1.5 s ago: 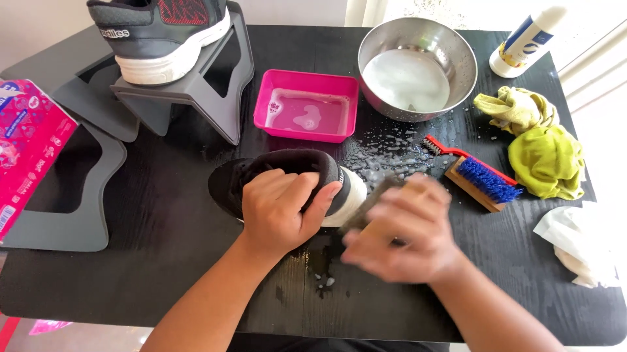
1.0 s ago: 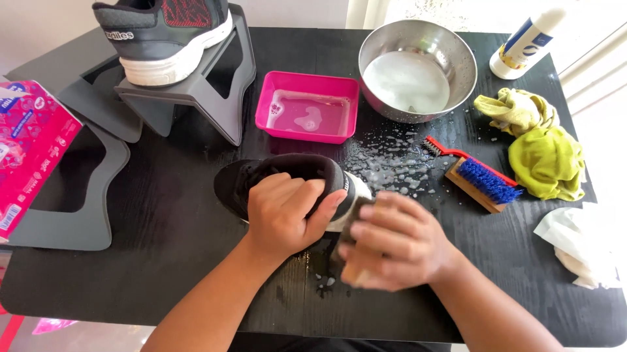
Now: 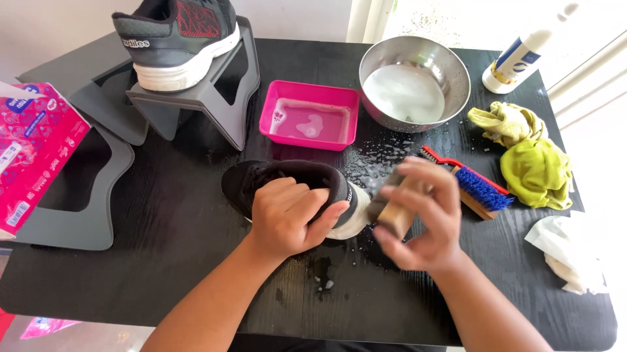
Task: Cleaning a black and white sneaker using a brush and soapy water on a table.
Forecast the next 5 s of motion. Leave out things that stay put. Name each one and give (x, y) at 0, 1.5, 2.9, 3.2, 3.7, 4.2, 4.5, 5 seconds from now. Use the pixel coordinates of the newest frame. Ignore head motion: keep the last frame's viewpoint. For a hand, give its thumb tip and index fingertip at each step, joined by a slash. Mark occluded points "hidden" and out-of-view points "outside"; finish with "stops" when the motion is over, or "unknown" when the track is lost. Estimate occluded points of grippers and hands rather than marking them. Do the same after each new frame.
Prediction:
black sneaker with white sole: (296, 196) (289, 190) (295, 183) (280, 187) (261, 201) (260, 202) (264, 196) (277, 191)
wooden brush with dark bristles: (397, 203) (382, 199) (383, 191) (375, 177) (364, 192) (360, 189) (362, 190) (373, 195)
left hand: (340, 207)/(327, 203) (329, 211)/(321, 199) (323, 177)/(314, 179) (335, 159)/(312, 167) (337, 158)/(315, 170) (337, 169)/(313, 171) (329, 174)/(311, 176) (331, 184)/(318, 180)
right hand: (370, 231)/(380, 191) (352, 235)/(359, 228) (350, 222)/(363, 220) (347, 215)/(355, 208) (339, 221)/(343, 201) (333, 217)/(336, 197) (343, 226)/(344, 198) (358, 232)/(358, 202)

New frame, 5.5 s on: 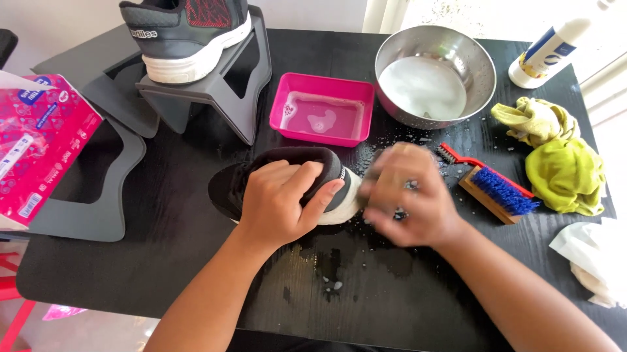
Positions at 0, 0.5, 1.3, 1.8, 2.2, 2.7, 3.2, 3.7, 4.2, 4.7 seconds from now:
black sneaker with white sole: (287, 187) (287, 187) (288, 185) (291, 177) (291, 183) (304, 195) (305, 193) (301, 189) (296, 186) (296, 184)
wooden brush with dark bristles: (386, 181) (396, 179) (378, 199) (414, 183) (375, 215) (396, 196) (416, 178) (392, 220) (414, 166) (380, 212)
left hand: (337, 184)/(323, 178) (339, 186)/(324, 178) (336, 186)/(323, 176) (332, 173)/(313, 170) (332, 183)/(314, 179) (341, 209)/(331, 199) (334, 202)/(325, 196) (332, 199)/(323, 192) (334, 187)/(320, 183) (336, 189)/(321, 186)
right hand: (362, 216)/(363, 197) (361, 224)/(363, 209) (345, 241)/(344, 232) (357, 215)/(352, 220) (404, 221)/(407, 221) (396, 230)/(380, 184) (407, 203)/(400, 170) (390, 260)/(391, 215) (381, 191)/(393, 182) (376, 203)/(386, 202)

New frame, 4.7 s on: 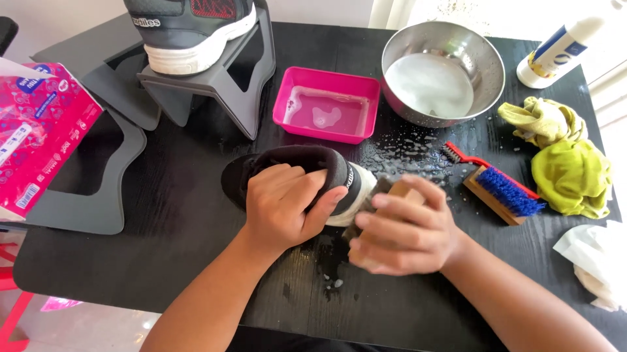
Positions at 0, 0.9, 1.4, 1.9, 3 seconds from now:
black sneaker with white sole: (299, 183) (295, 183) (294, 178) (295, 184) (312, 194)
wooden brush with dark bristles: (383, 213) (410, 200) (388, 201) (422, 161) (407, 181)
left hand: (339, 189)/(324, 185) (340, 179)/(320, 180) (338, 185)/(325, 171) (339, 192)/(326, 178) (346, 222)/(336, 205)
right hand: (380, 204)/(390, 203) (360, 213)/(374, 214) (350, 220)/(350, 230) (389, 181)/(400, 168) (408, 195)/(394, 165)

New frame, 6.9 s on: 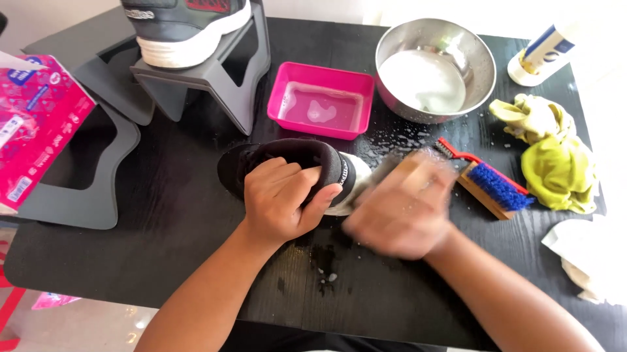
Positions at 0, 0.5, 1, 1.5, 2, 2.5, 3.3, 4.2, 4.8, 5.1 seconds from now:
wooden brush with dark bristles: (395, 186) (410, 188) (373, 233) (391, 176) (402, 201) (389, 194) (401, 180) (379, 222) (388, 205) (387, 203)
left hand: (335, 184)/(320, 180) (336, 189)/(321, 184) (339, 195)/(325, 187) (341, 203)/(332, 189) (343, 206)/(333, 191) (341, 203)/(331, 188) (334, 205)/(328, 190) (333, 198)/(321, 189) (333, 196)/(325, 184) (335, 197)/(328, 185)
right hand: (375, 190)/(395, 182) (383, 192)/(380, 187) (349, 257)/(350, 249) (401, 202)/(380, 187) (403, 242)/(388, 194) (377, 217)/(372, 195) (380, 211)/(387, 176) (359, 252)/(362, 239) (361, 243)/(361, 214) (360, 244)/(360, 213)

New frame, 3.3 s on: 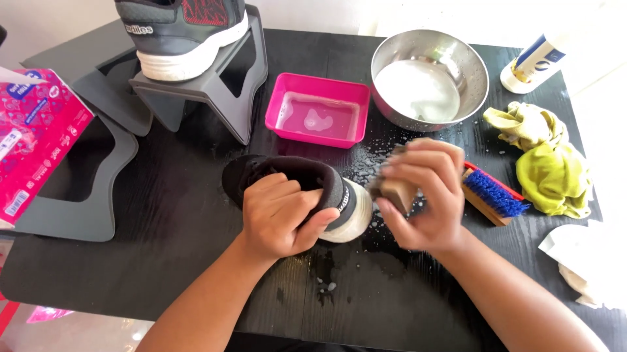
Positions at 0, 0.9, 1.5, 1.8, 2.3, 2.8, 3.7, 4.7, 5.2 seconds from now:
black sneaker with white sole: (297, 194) (293, 192) (291, 192) (292, 191) (292, 188) (293, 189) (290, 190) stops
wooden brush with dark bristles: (398, 188) (377, 230) (385, 213) (384, 211) (386, 210) (385, 211) (405, 185) (366, 230) (407, 196)
left hand: (332, 215)/(326, 199) (330, 208)/(318, 199) (331, 206)/(323, 194) (332, 207)/(325, 194) (333, 209)/(326, 195) (334, 210)/(328, 195) (331, 209)/(325, 195) (325, 203)/(311, 196) (319, 198)/(309, 191)
right hand: (377, 219)/(383, 184) (358, 261)/(361, 248) (360, 252)/(359, 222) (359, 253)/(358, 221) (362, 250)/(360, 221) (362, 251)/(359, 222) (371, 224)/(379, 201) (340, 251)/(338, 260) (359, 227)/(359, 233)

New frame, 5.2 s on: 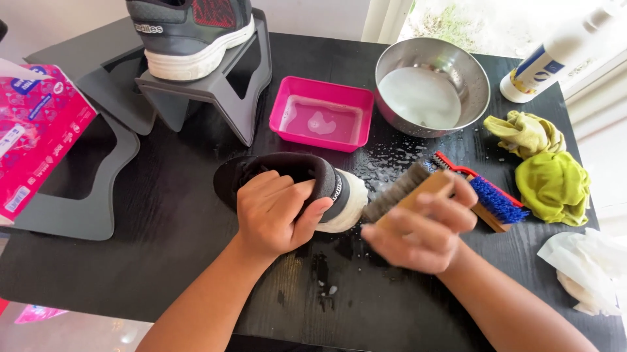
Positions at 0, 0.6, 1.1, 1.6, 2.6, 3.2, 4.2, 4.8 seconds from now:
black sneaker with white sole: (291, 189) (288, 188) (287, 190) (294, 194) (304, 198) (287, 193) stops
wooden brush with dark bristles: (410, 199) (386, 206) (407, 204) (400, 208) (408, 193) (383, 199) (363, 225) (368, 241)
left hand: (324, 200)/(313, 193) (326, 200)/(315, 193) (322, 197)/(311, 193) (330, 210)/(323, 197) (340, 216)/(331, 201) (334, 192)/(322, 185) (330, 184)/(311, 191) (329, 185)/(310, 191)
right hand: (362, 230)/(363, 236) (349, 234)/(349, 244) (362, 233)/(367, 231) (388, 247)/(384, 216) (391, 221)/(389, 185) (361, 240)/(358, 232) (335, 246)/(338, 248) (332, 260)/(335, 258)

